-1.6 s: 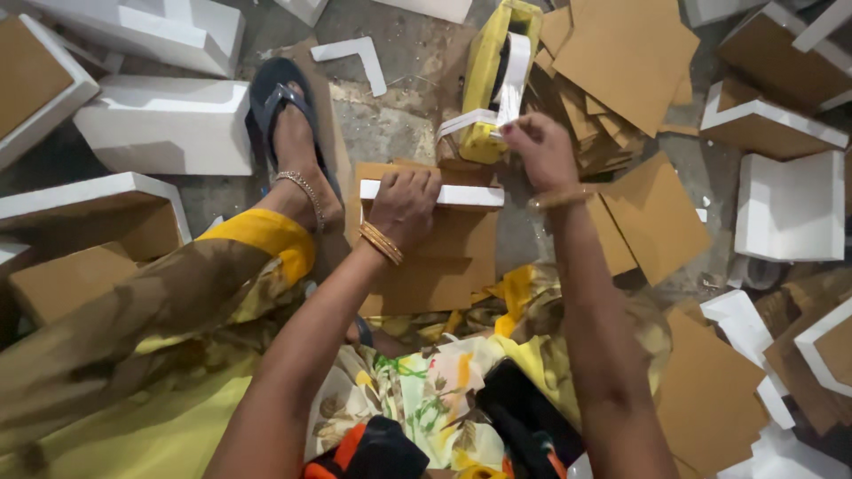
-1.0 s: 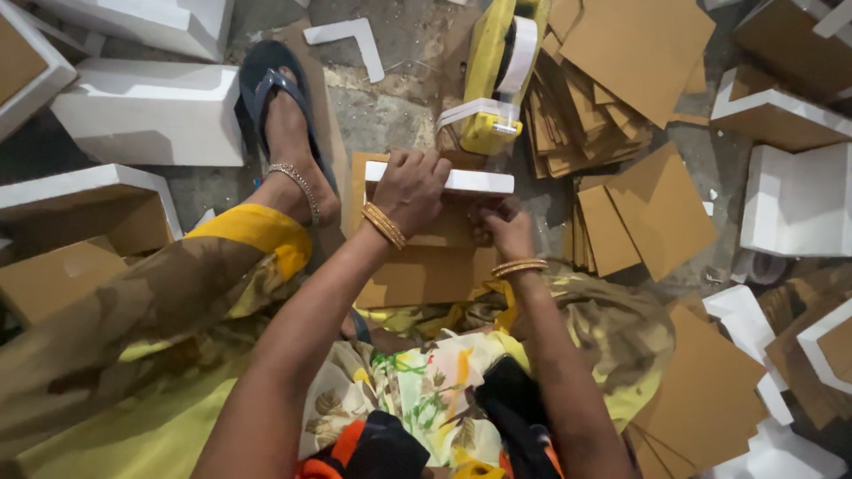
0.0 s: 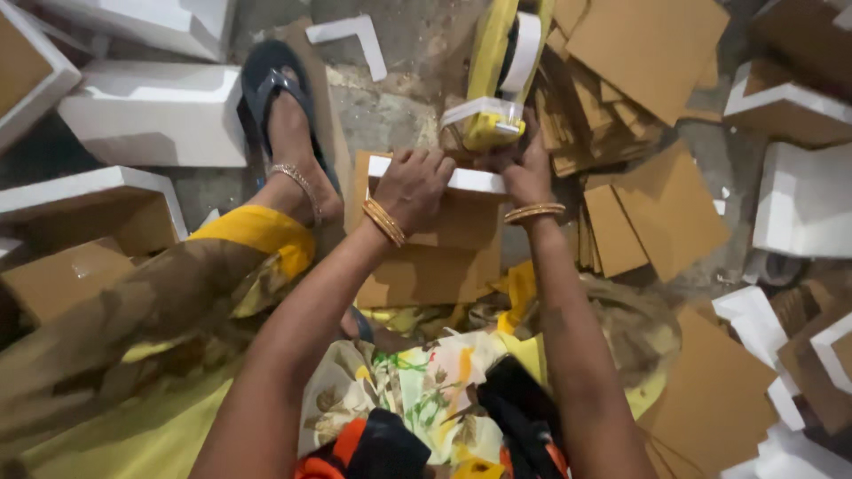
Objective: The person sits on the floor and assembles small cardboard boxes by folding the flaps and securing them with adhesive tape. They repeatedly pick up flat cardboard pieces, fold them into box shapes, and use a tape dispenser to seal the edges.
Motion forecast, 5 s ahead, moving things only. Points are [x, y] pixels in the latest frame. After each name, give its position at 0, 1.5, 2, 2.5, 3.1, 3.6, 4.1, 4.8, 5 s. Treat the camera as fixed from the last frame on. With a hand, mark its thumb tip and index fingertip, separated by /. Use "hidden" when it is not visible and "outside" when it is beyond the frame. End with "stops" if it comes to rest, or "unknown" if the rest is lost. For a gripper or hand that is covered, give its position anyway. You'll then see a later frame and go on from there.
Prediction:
white foam corner piece with cardboard lining: [439, 200] [477, 210] [482, 215] [518, 211] [523, 200] [517, 209] [507, 241] stops
left hand: [441, 183]/[445, 173] [424, 185]/[434, 157] [420, 192]/[438, 165] [469, 185]/[474, 165] [478, 195]/[475, 164] [456, 190]/[474, 151] [448, 217]/[464, 194] [455, 223]/[460, 204] [457, 221]/[457, 205]
right hand: [484, 163]/[512, 110] [526, 215]/[533, 201] [534, 113]/[527, 117] [476, 211]/[474, 204] [476, 210]/[470, 204] [498, 154]/[526, 102] [485, 195]/[499, 156] [518, 200]/[526, 190] [517, 237]/[531, 197]

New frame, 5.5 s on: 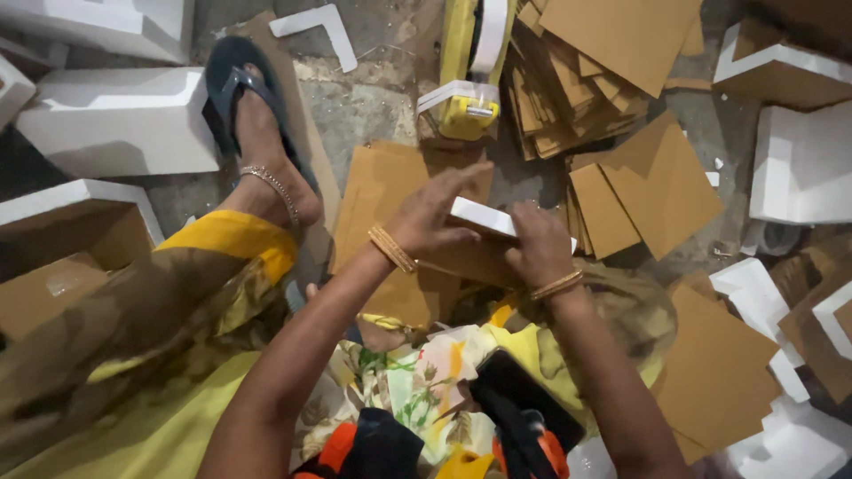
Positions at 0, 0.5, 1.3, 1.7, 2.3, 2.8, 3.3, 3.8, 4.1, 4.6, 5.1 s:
white foam corner piece with cardboard lining: [495, 237] [492, 236] [413, 205] [415, 203] [416, 205] [416, 194] [415, 195] [414, 199] [419, 208] [422, 216] [470, 222]
left hand: [469, 233]/[479, 165] [444, 224]/[452, 173] [425, 191]/[429, 169] [426, 195]/[434, 165] [428, 189]/[433, 164] [428, 183]/[430, 163] [430, 193]/[431, 167] [426, 189]/[432, 171] [430, 201]/[441, 178] [435, 207]/[448, 186] [416, 201]/[430, 175]
right hand: [515, 246]/[511, 214] [513, 248]/[513, 213] [504, 253]/[510, 235] [522, 111]/[512, 110] [490, 112]/[491, 113] [465, 206]/[464, 201] [470, 208]/[482, 163] [473, 159]/[496, 116] [478, 183]/[486, 144] [496, 195]/[503, 172] [516, 231]/[525, 200]

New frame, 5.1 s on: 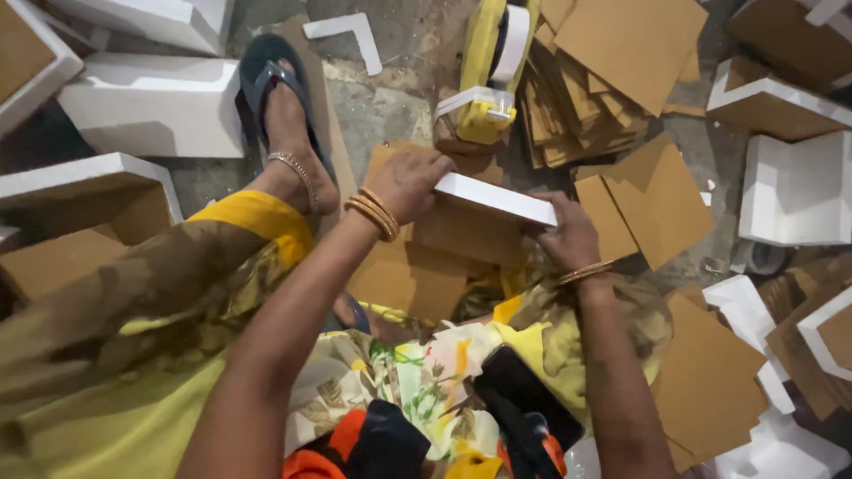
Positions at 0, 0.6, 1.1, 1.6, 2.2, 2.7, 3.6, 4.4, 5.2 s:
white foam corner piece with cardboard lining: [482, 216] [489, 209] [508, 203] [514, 195] [509, 200] [501, 218] [485, 239] [485, 229] hidden
left hand: [431, 193]/[446, 168] [437, 192]/[445, 163] [461, 179]/[466, 155] [476, 186]/[465, 156] [446, 185]/[467, 146] [438, 198]/[455, 174] [451, 228]/[457, 181] [430, 213]/[438, 187] [437, 235]/[438, 181]
right hand: [525, 227]/[535, 198] [515, 93]/[509, 103] [465, 204]/[463, 198] [467, 201]/[462, 202] [490, 135]/[515, 123] [472, 164]/[480, 136] [470, 195]/[466, 175] [509, 249]/[515, 205] [323, 338]/[309, 285]

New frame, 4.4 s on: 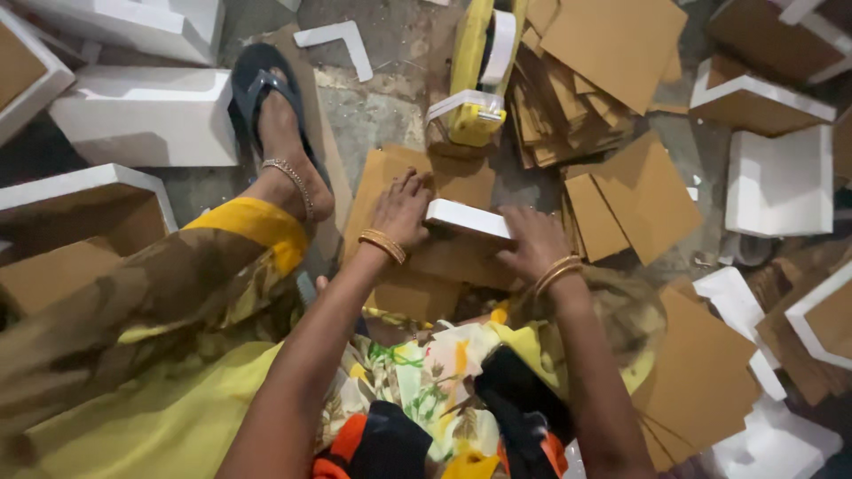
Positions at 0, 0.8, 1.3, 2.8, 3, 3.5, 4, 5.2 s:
white foam corner piece: hidden hidden hidden [431, 271] [425, 285] [425, 257] [453, 239] [441, 219]
large brown cardboard sheet: [406, 259] [406, 259] [406, 259] [410, 221] [419, 222] [427, 203] [454, 194] [455, 184]
left hand: [423, 224]/[430, 197] [430, 245]/[430, 192] [435, 250]/[427, 189] [385, 234]/[380, 207] [398, 207]/[389, 182] [444, 250]/[423, 207] [429, 236]/[433, 213] [449, 216]/[441, 190]
right hand: [501, 255]/[505, 212] [319, 349]/[304, 297] [436, 20]/outside [476, 269]/[470, 232] [486, 285]/[471, 255] [470, 250]/[463, 221] [478, 233]/[507, 188] [531, 217]/[540, 184]

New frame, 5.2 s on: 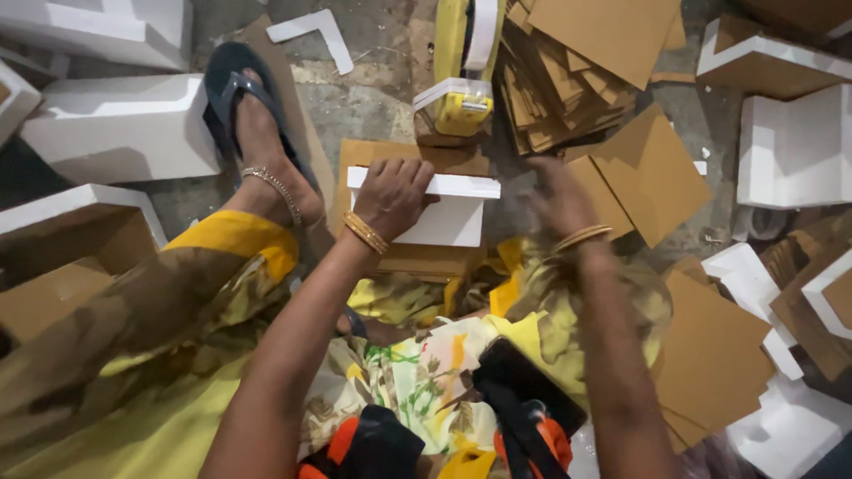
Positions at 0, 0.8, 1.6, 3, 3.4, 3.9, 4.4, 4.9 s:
white foam corner piece: [429, 202] [430, 199] [437, 187] [425, 170] stops
small brown cardboard sheet: [650, 174] [662, 164] [403, 243] [414, 221] [420, 213] [420, 214] [416, 211] [413, 214]
left hand: [436, 199]/[426, 172] [436, 195]/[427, 165] [436, 191]/[427, 171] [414, 183]/[415, 161] [412, 175]/[413, 165] [411, 182]/[419, 163] [391, 208]/[346, 138] [378, 189]/[363, 166]
right hand: [524, 194]/[533, 159] [655, 179]/[707, 159] [431, 217]/[434, 207] [415, 249]/[416, 210] [490, 196]/[520, 152] [454, 187]/[467, 167] [454, 192]/[470, 165] [455, 189]/[476, 168]

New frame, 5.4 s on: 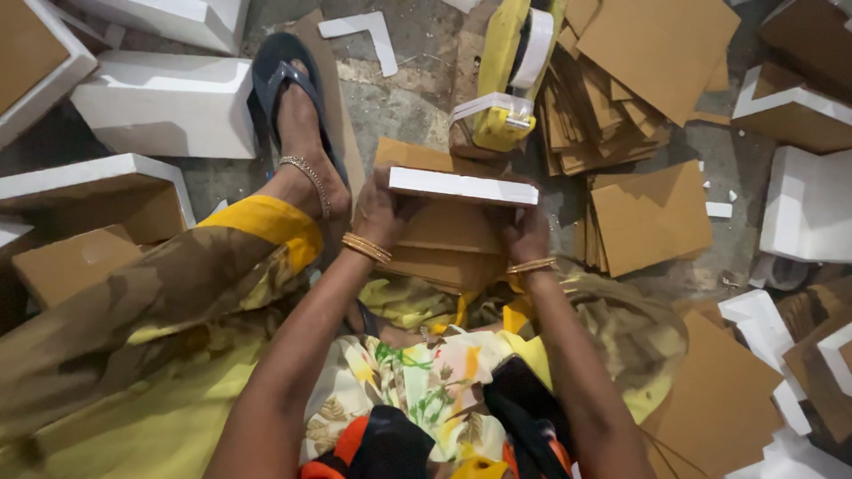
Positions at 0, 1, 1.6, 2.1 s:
left hand: [426, 197]/[404, 172] [448, 177]/[456, 157] stops
right hand: [487, 209]/[513, 179] [515, 214]/[525, 178] [643, 219]/[646, 171] [636, 223]/[650, 181]

